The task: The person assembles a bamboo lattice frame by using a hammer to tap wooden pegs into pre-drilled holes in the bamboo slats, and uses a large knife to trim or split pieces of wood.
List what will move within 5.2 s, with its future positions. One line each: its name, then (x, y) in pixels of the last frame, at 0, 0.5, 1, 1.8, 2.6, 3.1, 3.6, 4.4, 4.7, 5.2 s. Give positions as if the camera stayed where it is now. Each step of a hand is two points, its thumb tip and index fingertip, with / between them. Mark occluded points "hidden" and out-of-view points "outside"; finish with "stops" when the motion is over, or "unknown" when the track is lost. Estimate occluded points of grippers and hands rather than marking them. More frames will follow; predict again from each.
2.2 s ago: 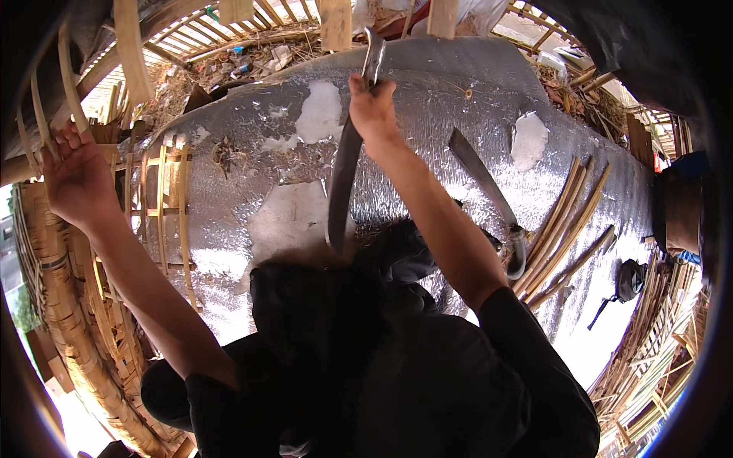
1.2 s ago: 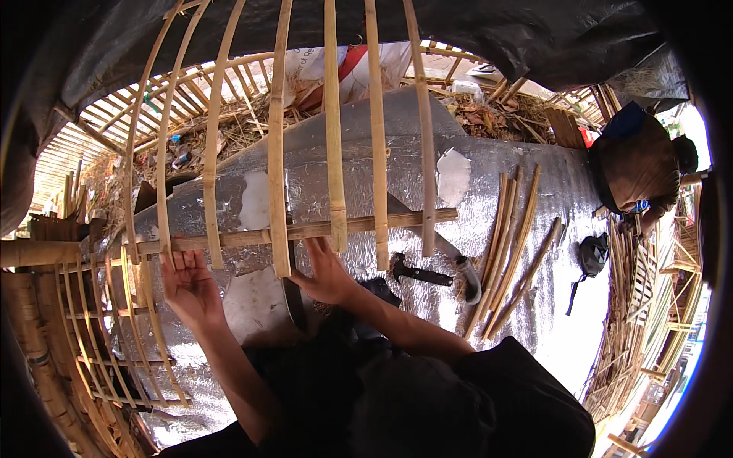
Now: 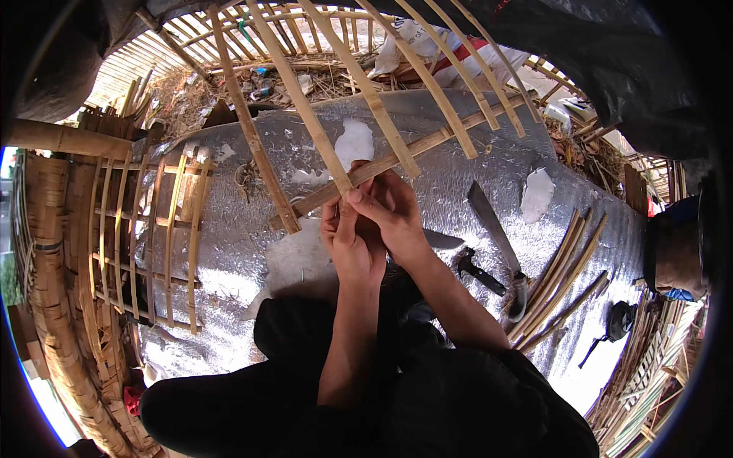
bamboo lattice frame: (349, 66) (356, 115) (361, 136) (348, 100) (265, 148) (265, 147) (249, 144) (228, 147) (260, 134) (271, 141)
left hand: (341, 200)/(347, 184) (387, 224)/(382, 201) (318, 251)/(315, 243) (251, 128)/(258, 136) (239, 229)/(249, 215) (282, 219)/(287, 207) (253, 221)/(250, 216) (262, 267)/(258, 264) (260, 245)/(258, 241) (251, 245)/(250, 242)
right hand: (352, 199)/(353, 174) (383, 212)/(382, 197) (400, 206)/(398, 197) (406, 181)/(400, 158) (362, 185)/(354, 161) (368, 179)/(367, 157) (364, 171)/(374, 162) (352, 187)/(360, 180) (373, 201)/(376, 187) (368, 222)/(365, 192)

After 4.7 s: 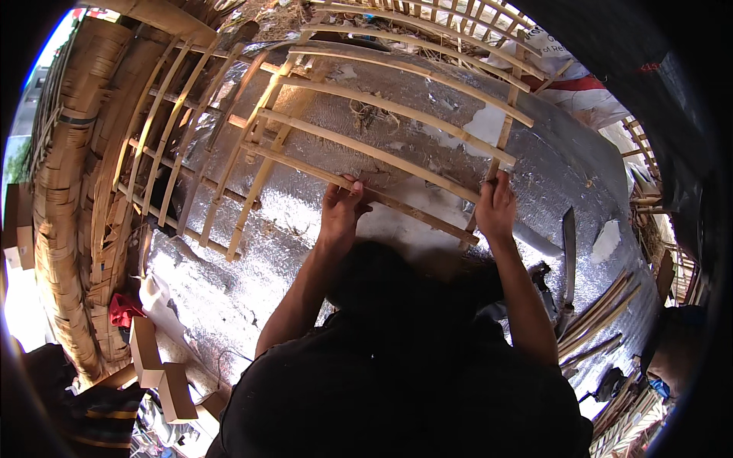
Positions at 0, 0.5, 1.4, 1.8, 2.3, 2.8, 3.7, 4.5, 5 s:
bamboo lattice frame: (401, 69) (415, 81) (410, 78) (418, 75) (414, 77) (421, 74) (425, 76) (408, 76) (406, 73)
left hand: (360, 184)/(356, 180) (350, 181)/(348, 177) (354, 178)/(344, 194) (462, 196)/(465, 183) (422, 142)/(418, 136) (353, 126)/(331, 130) (463, 189)/(462, 185) (470, 202)/(473, 182) (470, 203)/(473, 184)
right hand: (484, 185)/(491, 172) (479, 203)/(482, 173) (471, 198)/(479, 167) (470, 196)/(472, 166) (465, 195)/(468, 171) (464, 195)/(465, 167) (477, 189)/(481, 175) (482, 196)/(483, 190) (484, 197)/(484, 190)

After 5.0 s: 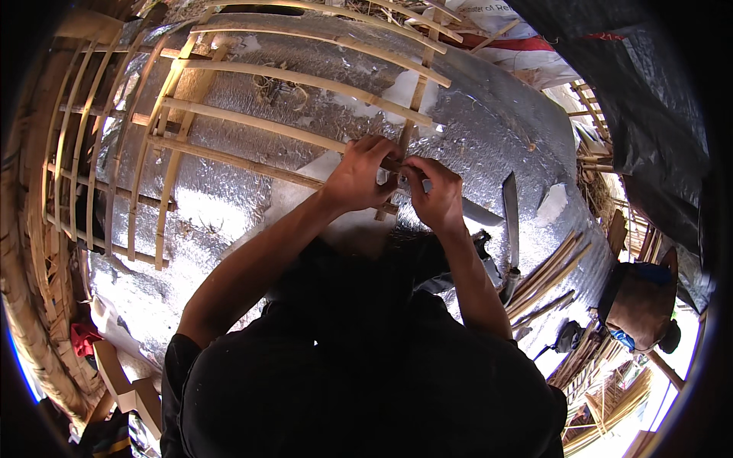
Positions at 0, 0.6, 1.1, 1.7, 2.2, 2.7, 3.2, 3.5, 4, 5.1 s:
bamboo lattice frame: (315, 38) (316, 38) (325, 40) (323, 39) (315, 41) (310, 45) (311, 42) (312, 42) (307, 41) (306, 50)
black claw hammer: (487, 258) (487, 258) (487, 258) (486, 258) (453, 223) (452, 185) (453, 186) (445, 194) (434, 190) (450, 181)
right hand: (409, 169)/(409, 162) (409, 168)/(406, 160) (404, 176)/(404, 160) (487, 262)/(501, 251) (457, 236)/(460, 221) (441, 206)/(457, 181) (445, 207)/(460, 185) (437, 210)/(453, 190) (429, 208)/(445, 184) (439, 203)/(449, 202)

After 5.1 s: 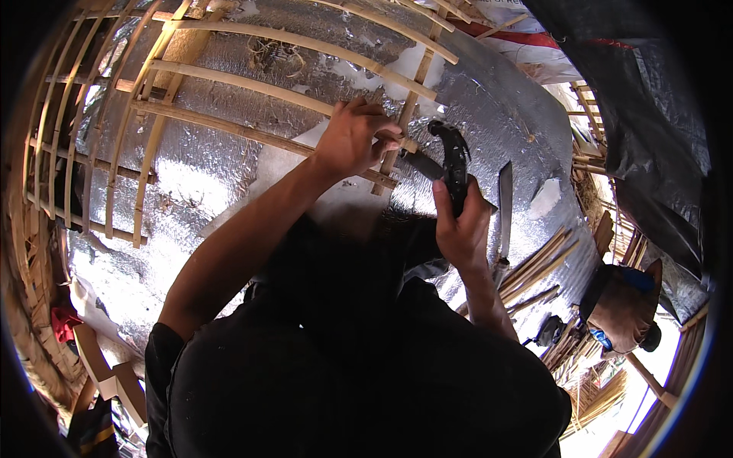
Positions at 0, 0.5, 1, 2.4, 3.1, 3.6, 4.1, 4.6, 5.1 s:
bamboo lattice frame: (309, 17) (299, 26) (303, 17) (283, 40) (293, 42) (302, 24) (298, 20) (308, 20) (307, 23)
black claw hammer: (455, 164) (500, 151) (466, 156) (488, 144) (482, 146) (427, 175) (463, 154) (458, 161) (450, 163)
left hand: (394, 146)/(396, 135) (390, 141)/(394, 134) (389, 135)/(393, 133) (385, 132)/(390, 128) (385, 134)/(390, 132) (391, 134)/(397, 131) (389, 130)/(385, 128) (387, 131)/(387, 126) (386, 139)/(388, 134)
right hand: (439, 187)/(449, 186) (464, 178)/(466, 179) (447, 179)/(450, 178) (464, 177)/(468, 172) (456, 176)/(461, 177) (431, 192)/(442, 189) (444, 173)/(451, 178) (441, 180)/(446, 187) (437, 182)/(442, 192)

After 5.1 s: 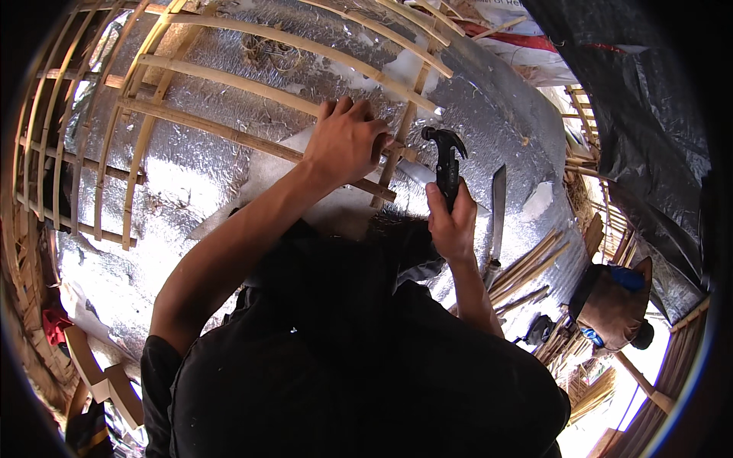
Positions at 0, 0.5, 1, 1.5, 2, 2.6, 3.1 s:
bamboo lattice frame: (304, 18) (298, 24) (302, 21) (301, 45) (295, 49) (305, 41) (297, 63)
black claw hammer: (447, 167) (498, 165) (430, 172) (497, 194) (491, 156) (486, 179) (486, 170)
right hand: (432, 184)/(436, 194) (464, 187)/(466, 188) (428, 192)/(436, 190) (441, 188)/(445, 186) (442, 181)/(444, 184) (432, 183)/(437, 183) (431, 176)/(439, 178)

